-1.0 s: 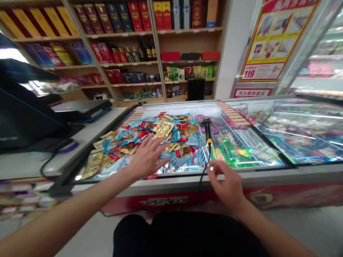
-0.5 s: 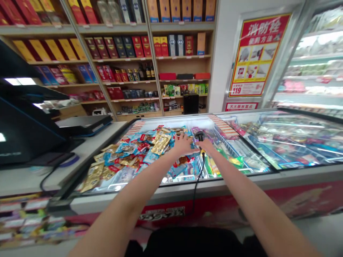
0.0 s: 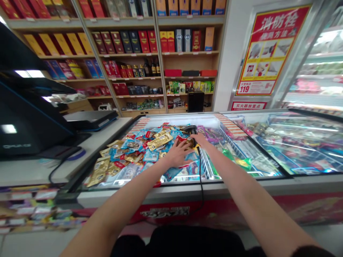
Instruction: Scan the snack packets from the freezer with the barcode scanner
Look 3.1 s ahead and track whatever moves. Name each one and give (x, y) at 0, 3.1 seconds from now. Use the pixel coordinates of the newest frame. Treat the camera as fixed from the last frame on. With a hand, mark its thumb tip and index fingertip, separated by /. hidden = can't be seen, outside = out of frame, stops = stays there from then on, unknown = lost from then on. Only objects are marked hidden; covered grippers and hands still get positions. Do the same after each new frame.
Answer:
black and yellow barcode scanner: (192, 131) (215, 145)
left hand: (193, 161)/(194, 151) (195, 147)/(189, 147)
right hand: (190, 137)/(191, 136) (210, 148)/(211, 148)

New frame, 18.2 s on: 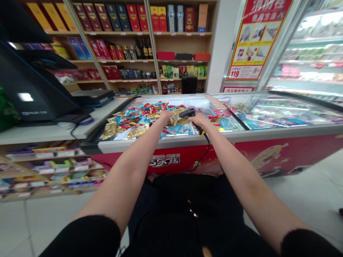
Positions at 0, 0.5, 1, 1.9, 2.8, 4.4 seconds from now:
black and yellow barcode scanner: (190, 114) (217, 113) (230, 116) (201, 114) (205, 115) (193, 113)
gold snack packet: (193, 114) (202, 113) (210, 116) (223, 121) stops
right hand: (187, 121)/(190, 121) (212, 119)/(214, 120) (225, 121)/(226, 122) (198, 121)/(200, 121) (200, 120)/(204, 120) (189, 120)/(193, 120)

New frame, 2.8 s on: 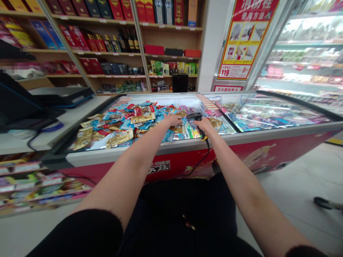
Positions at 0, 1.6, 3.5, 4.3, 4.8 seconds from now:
black and yellow barcode scanner: (196, 118) (183, 117) (189, 111) (189, 109) (214, 106)
gold snack packet: (182, 116) (169, 116) (174, 115) (173, 114) (199, 112)
left hand: (181, 121)/(181, 120) (167, 116)/(166, 111) (170, 114)/(170, 110) (171, 113)/(170, 111) (191, 113)/(191, 109)
right hand: (191, 124)/(195, 124) (179, 125)/(183, 125) (186, 117)/(189, 120) (183, 115)/(188, 117) (208, 111)/(210, 112)

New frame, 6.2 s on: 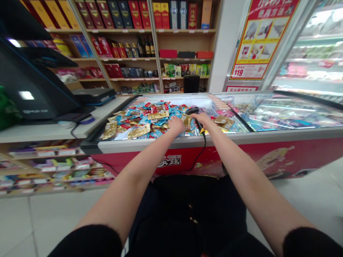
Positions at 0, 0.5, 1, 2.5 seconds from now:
black and yellow barcode scanner: (194, 112) (197, 107) (195, 104) (241, 108)
gold snack packet: (185, 122) (182, 117) (179, 111) (224, 118)
right hand: (190, 117)/(193, 118) (193, 112)/(195, 114) (192, 109)/(195, 111) (235, 111)/(238, 112)

